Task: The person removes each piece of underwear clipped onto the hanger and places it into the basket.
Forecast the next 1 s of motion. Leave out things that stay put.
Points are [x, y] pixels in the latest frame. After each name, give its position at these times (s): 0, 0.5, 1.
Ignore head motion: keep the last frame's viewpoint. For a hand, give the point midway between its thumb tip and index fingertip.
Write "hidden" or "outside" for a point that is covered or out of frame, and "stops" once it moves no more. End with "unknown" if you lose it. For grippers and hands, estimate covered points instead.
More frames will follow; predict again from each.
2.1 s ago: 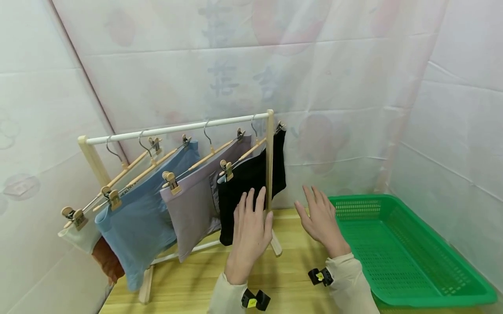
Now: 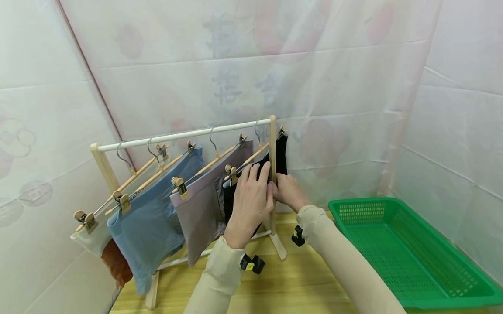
black underwear: [263, 160] [263, 160] [265, 186]
left hand: [271, 173] [271, 167] [263, 156]

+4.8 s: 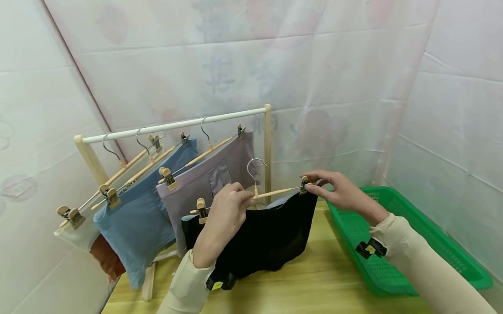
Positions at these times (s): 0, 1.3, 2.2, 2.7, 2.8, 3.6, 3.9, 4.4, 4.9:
black underwear: [263, 235] [269, 245] [259, 258] [261, 258] [261, 258] [263, 261] [262, 261] [260, 262] [253, 261]
wooden clip hanger: [256, 196] [264, 208] [269, 209] [273, 212] [273, 211] [278, 215] [278, 216] [277, 215] [284, 213]
left hand: [259, 202] [265, 210] [271, 213] [274, 216] [274, 216] [279, 219] [279, 219] [275, 220] [257, 203]
right hand: [311, 185] [319, 201] [323, 202] [318, 196] [314, 199] [286, 220] [287, 222] [287, 220] [294, 218]

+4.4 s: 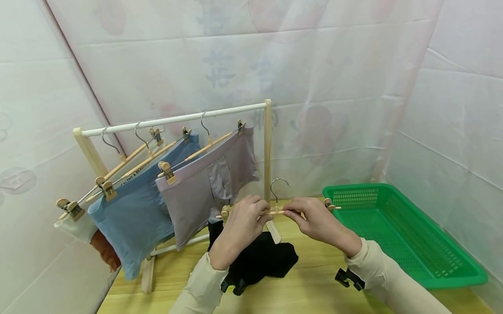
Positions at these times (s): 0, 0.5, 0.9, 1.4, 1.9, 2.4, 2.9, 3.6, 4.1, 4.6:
black underwear: [258, 258] [250, 260] [247, 256] [247, 253] [248, 254] [253, 255] [254, 260] stops
wooden clip hanger: [277, 212] [284, 209] [287, 208] [287, 208] [288, 209] [289, 208] [291, 208] [285, 208] [280, 211] [276, 214]
left hand: [275, 217] [257, 200] [242, 202] [244, 206] [245, 208] [246, 209] [247, 208] [259, 203] [273, 218] [272, 220]
right hand: [286, 217] [293, 215] [297, 214] [298, 215] [299, 215] [300, 215] [301, 215] [295, 214] [290, 216] [285, 219]

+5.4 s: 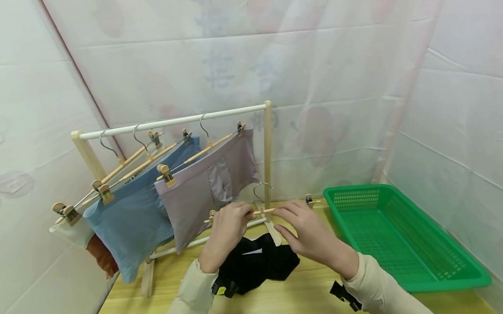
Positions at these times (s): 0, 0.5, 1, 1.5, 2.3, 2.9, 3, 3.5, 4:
black underwear: [256, 263] [256, 263] [256, 263] [246, 263] [243, 266] [255, 257] [258, 256] [295, 247] [351, 219]
wooden clip hanger: [262, 211] [256, 211] [253, 211] [252, 212] [251, 210] stops
left hand: [258, 218] [253, 217] [249, 218] [249, 219] [248, 217] stops
right hand: [275, 224] [266, 250] [258, 258] [251, 261] [262, 261] [278, 245] [283, 243] [327, 232] [384, 205]

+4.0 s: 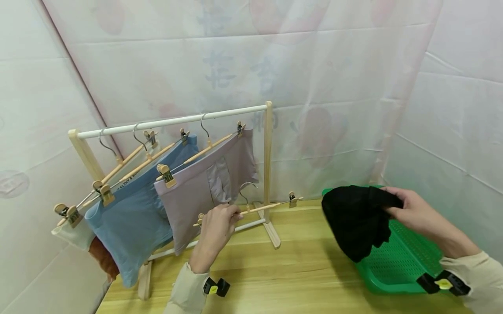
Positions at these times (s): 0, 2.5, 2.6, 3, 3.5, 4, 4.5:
black underwear: [358, 219] [385, 228] stops
wooden clip hanger: [248, 211] [248, 212] [247, 213] [241, 211] [232, 206] [224, 199] [220, 192]
left hand: [245, 218] [245, 219] [244, 219] [239, 217] [228, 212] [219, 206] [215, 200]

